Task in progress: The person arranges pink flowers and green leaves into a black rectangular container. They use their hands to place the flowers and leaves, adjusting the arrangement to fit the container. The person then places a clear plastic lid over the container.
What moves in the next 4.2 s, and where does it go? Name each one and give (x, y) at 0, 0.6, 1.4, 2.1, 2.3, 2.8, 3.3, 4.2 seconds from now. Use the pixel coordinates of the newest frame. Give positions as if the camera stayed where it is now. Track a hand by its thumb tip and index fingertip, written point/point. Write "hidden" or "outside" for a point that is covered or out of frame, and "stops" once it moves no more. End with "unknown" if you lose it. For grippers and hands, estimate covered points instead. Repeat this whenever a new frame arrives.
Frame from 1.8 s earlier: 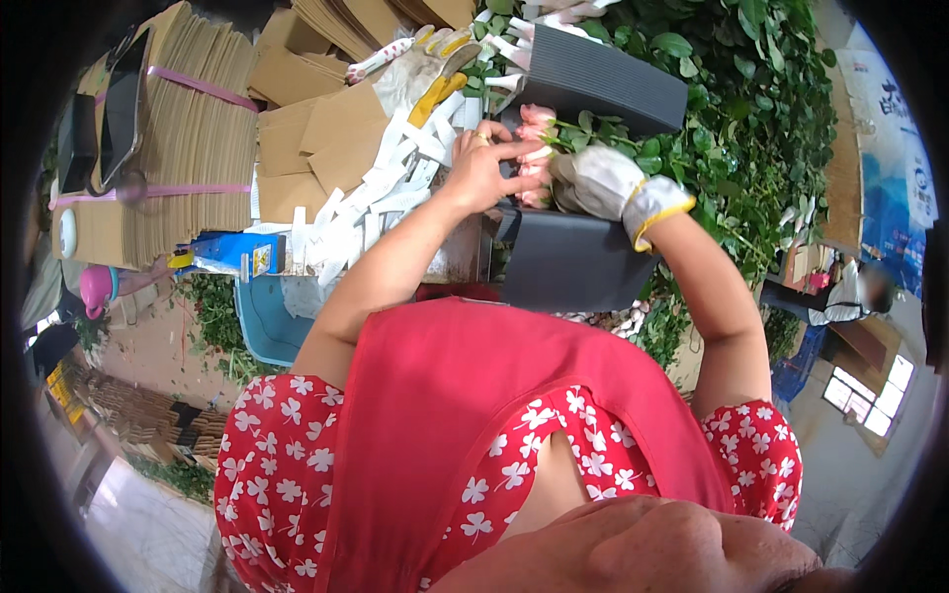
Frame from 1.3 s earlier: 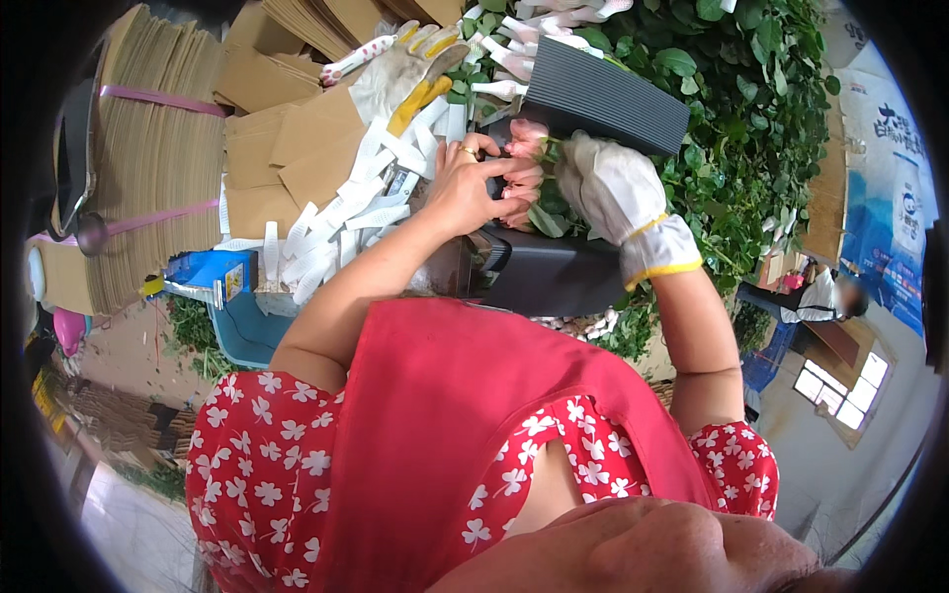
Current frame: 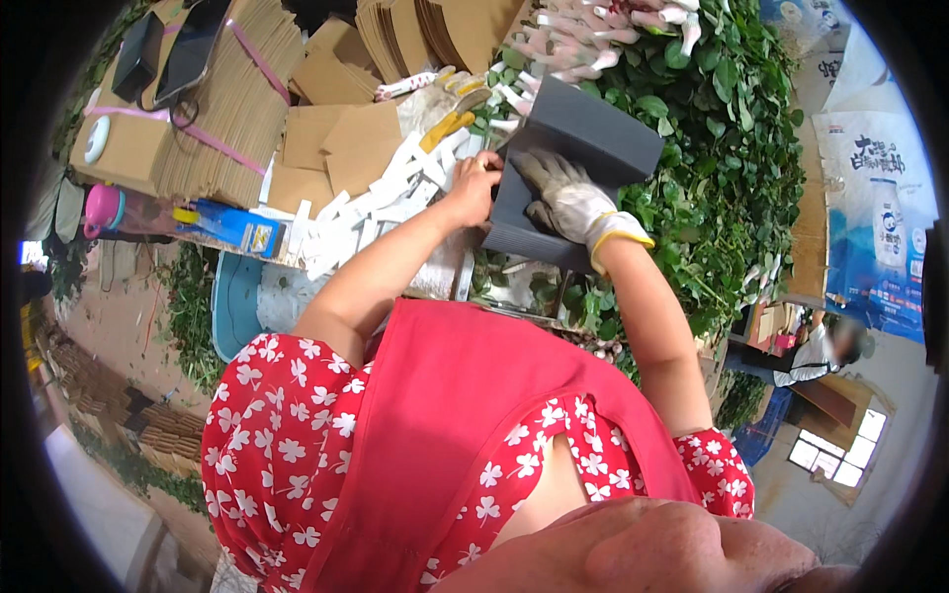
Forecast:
black corrugated wrapper: (564, 185) (576, 187) (545, 192) (561, 198) (556, 198) (562, 188) (561, 217) (568, 207)
small brown cardboard piece: (363, 145) (363, 145) (462, 36) (531, 205) stops
small brown cardboard piece: hidden hidden (432, 95) (412, 77) stops
left hand: (495, 202)/(501, 186) (514, 165)/(518, 160) (513, 145)/(506, 146) (508, 154)/(499, 152) (505, 154)/(496, 156) (511, 221)/(531, 196) (504, 169)/(518, 140) (521, 187)/(532, 147)
right hand: (541, 204)/(528, 159) (430, 168)/(410, 149) (508, 15)/(497, 3) (554, 187)/(556, 197) (548, 188)/(548, 198) (557, 191)/(569, 192) (619, 169)/(614, 156) (734, 101)/(724, 85)

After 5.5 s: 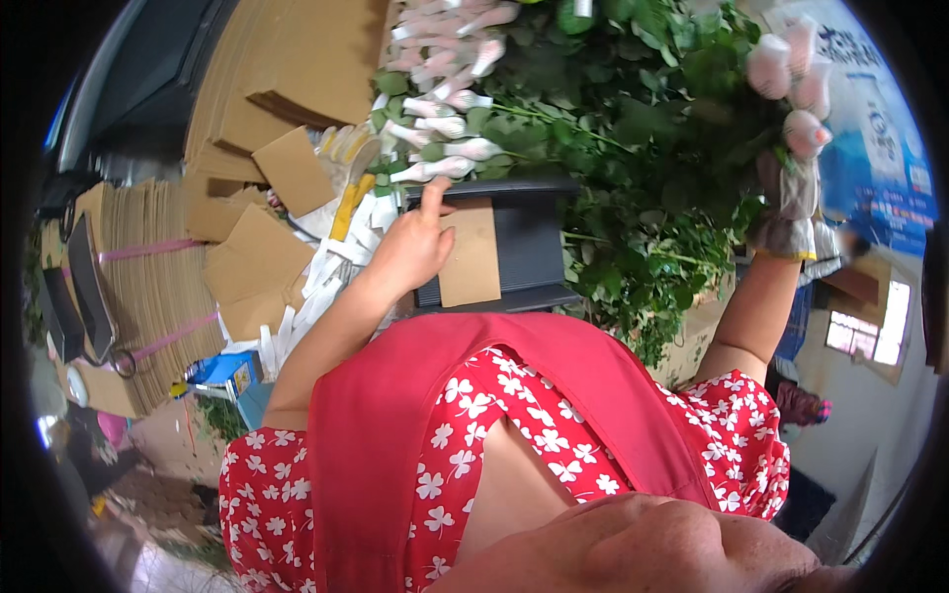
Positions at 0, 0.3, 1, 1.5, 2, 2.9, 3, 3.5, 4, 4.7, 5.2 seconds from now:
black corrugated wrapper: (504, 245) (498, 240) (491, 228) stops
bunch of pink roses: (793, 86) (807, 84) (883, 150) (466, 195) (473, 210) (444, 224) (454, 210) (491, 197) (597, 129) (590, 137) (888, 257)
single pink rose: (442, 169) (442, 169) (403, 99) (425, 181) hidden hidden hidden hidden hidden hidden hidden
white mesh sleeve: hidden hidden hidden (465, 204) (431, 231) hidden hidden hidden hidden hidden hidden
white mesh sleeve: hidden hidden hidden (469, 246) (495, 230) (439, 285) (362, 327) hidden hidden hidden hidden
white mesh sleeve: hidden hidden hidden (474, 152) (481, 177) (461, 211) (471, 193) (347, 264) hidden hidden hidden
white mesh sleeve: hidden hidden hidden hidden (476, 263) (461, 263) (459, 263) (487, 253) (578, 197) (458, 274) hidden
left hand: (447, 232)/(439, 184) (448, 227)/(435, 163) (400, 88)/(402, 75) (377, 158)/(416, 145) (405, 270)/(386, 236) (390, 322)/(385, 301) (343, 327)/(334, 295) (342, 315)/(321, 283) (438, 316)/(416, 324) (422, 321)/(396, 321) (339, 305)/(330, 307)
right hand: (786, 103)/(750, 52) (789, 104)/(787, 72) (781, 139)/(790, 105) (513, 207)/(500, 155) (525, 210)/(505, 174) (509, 219)/(479, 186) (510, 218)/(483, 181) (533, 215)/(520, 168) (618, 167)/(606, 133) (612, 169)/(623, 117) (818, 216)/(828, 191)

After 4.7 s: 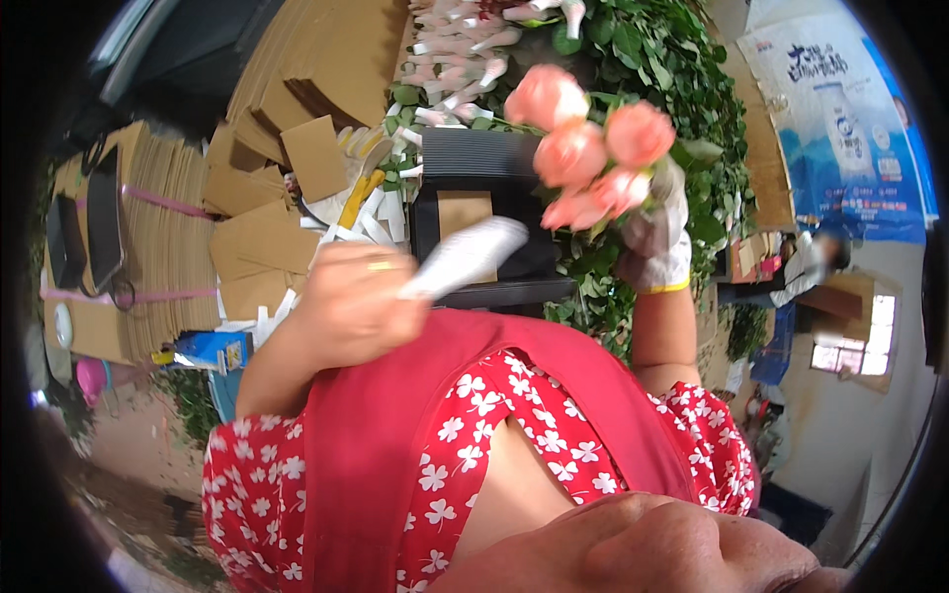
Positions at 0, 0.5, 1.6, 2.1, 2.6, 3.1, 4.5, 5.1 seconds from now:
bunch of pink roses: (590, 148) (867, 260) (478, 188) (467, 195) (465, 211) (466, 216) (465, 221) (461, 225)
left hand: (430, 296)/(405, 296) (339, 294)/(329, 296) (458, 261)/(481, 232) (467, 259)/(474, 215) (458, 240)/(456, 221) (452, 245)/(448, 217) (458, 278)/(469, 257) (456, 255)/(466, 232)
right hand: (608, 177)/(620, 132) (799, 228)/(808, 204) (515, 240)/(515, 225) (599, 311)/(604, 290) (604, 272)/(599, 258) (556, 255)/(555, 241) (497, 243)/(497, 235) (488, 234)/(493, 220)

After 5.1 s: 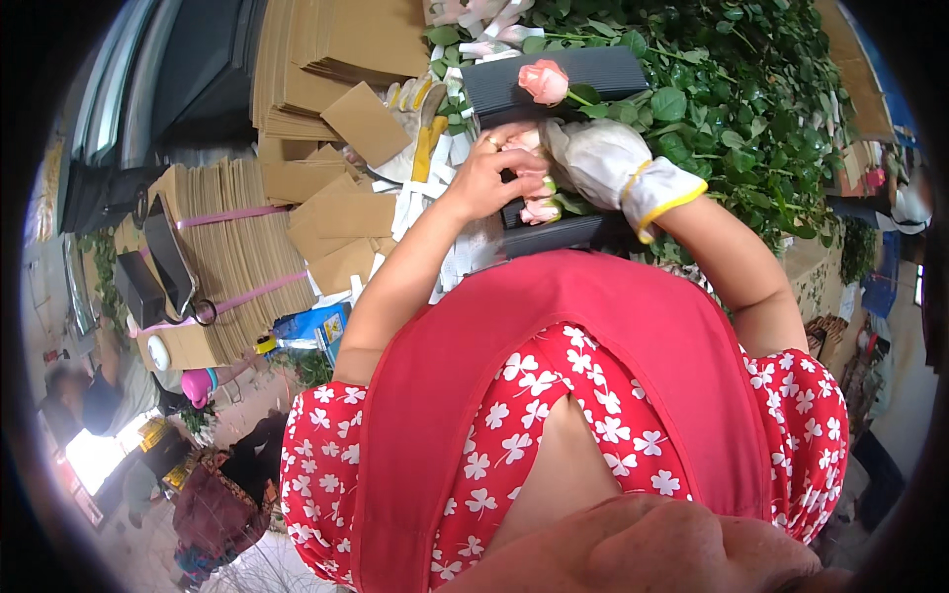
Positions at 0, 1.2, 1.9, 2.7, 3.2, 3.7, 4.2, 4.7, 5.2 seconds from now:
bunch of pink roses: (537, 156) (537, 166) (534, 174) (540, 168) (540, 167) (548, 189) (526, 155) hidden hidden
small brown cardboard piece: (365, 123) (365, 123) (365, 123) (365, 123) (365, 123) (372, 125) (558, 161) (551, 166) (536, 158)
left hand: (539, 188)/(545, 162) (532, 177)/(540, 144) (519, 191)/(509, 154) (551, 206)/(543, 162) (553, 202)/(546, 160) (557, 198)/(549, 163) (542, 195)/(533, 162) (552, 196)/(553, 159) (536, 203)/(538, 155)
right hand: (568, 159)/(571, 144) (553, 136)/(558, 123) (574, 185)/(572, 169) (582, 187)/(579, 173) (555, 131)/(546, 116) (382, 87)/(388, 74) (579, 139)/(578, 146) (570, 152)/(574, 151) (543, 88)/(534, 60)

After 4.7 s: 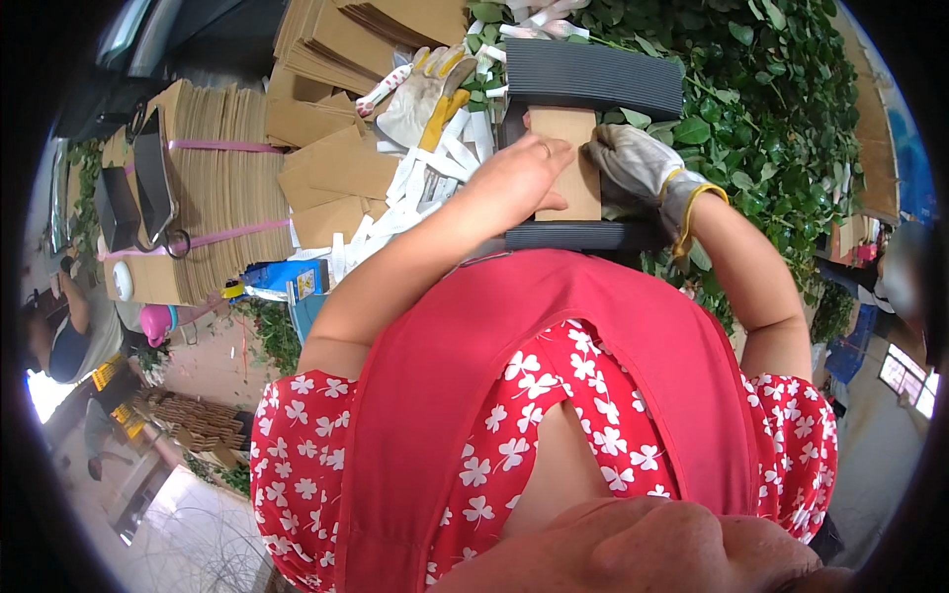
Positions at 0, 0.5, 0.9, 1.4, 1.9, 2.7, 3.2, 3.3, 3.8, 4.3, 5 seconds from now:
black corrugated wrapper: (593, 148) (589, 164) (588, 162) (581, 146) (587, 161) (573, 161) (575, 161) (575, 161) (577, 162) (572, 161) (556, 160)
clear plastic sheet: hidden hidden (631, 147) (600, 135) (582, 156) (559, 162) (559, 162) (559, 162) (559, 163) (555, 163) (553, 157)
gray plier stapler: hidden hidden hidden hidden hidden (425, 220) (425, 220) (425, 220) (479, 202) (484, 193) (487, 226)
heap of white mesh sleeves: (408, 193) (408, 193) (408, 193) (408, 193) (408, 193) (389, 252) (363, 258) (361, 258) (445, 205) stops
left hand: (562, 192)/(572, 156) (541, 196)/(556, 148) (526, 184)/(553, 150) (495, 168)/(514, 164) (545, 193)/(567, 158) (453, 211)/(450, 202) (413, 282)/(392, 257) (435, 253)/(410, 233) (458, 244)/(474, 185) (464, 244)/(468, 193) (459, 243)/(477, 210)
right hand: (588, 154)/(590, 154) (581, 85)/(579, 56) (567, 212)/(568, 189) (559, 190)/(562, 176) (645, 178)/(646, 155) (538, 167)/(546, 118) unknown

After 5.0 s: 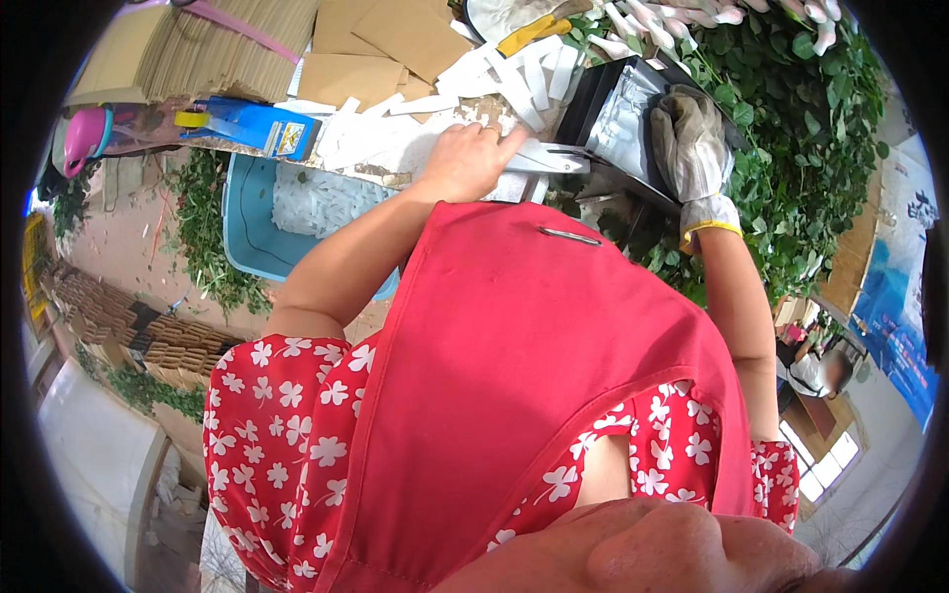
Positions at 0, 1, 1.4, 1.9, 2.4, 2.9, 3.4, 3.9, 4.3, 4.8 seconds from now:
black corrugated wrapper: (641, 130) (672, 138) (691, 161) (682, 147) (694, 156) (665, 143) stops
clear plastic sheet: (630, 126) (653, 128) (687, 168) (690, 155) (703, 169) (675, 150) (675, 154) (675, 152) (668, 139) (668, 139)
gray plier stapler: (541, 157) (573, 44) (683, 108) (696, 129) (696, 134) (778, 213) (740, 208) (738, 204) (757, 283) (572, 196)
heap of white mesh sleeves: (385, 141) (385, 141) (385, 141) (385, 141) (385, 141) (385, 141) (385, 141) (385, 141) (418, 110) (350, 225)
left hand: (485, 163)/(517, 139) (527, 24)/(567, 14) (683, 125)/(675, 117) (684, 173)/(685, 97) (685, 174)/(679, 96) (661, 192)/(697, 160) (661, 188)/(695, 161) (659, 176)/(696, 154) (529, 108)/(537, 69) (353, 202)/(330, 178)
right hand: (661, 112)/(671, 98) (647, 118)/(659, 104) (706, 156)/(713, 129) (724, 154)/(727, 134) (757, 191)/(779, 165) (774, 234)/(775, 193) (737, 237)/(731, 190) (738, 226)/(732, 191) (748, 295)/(737, 254) (580, 217)/(575, 203)

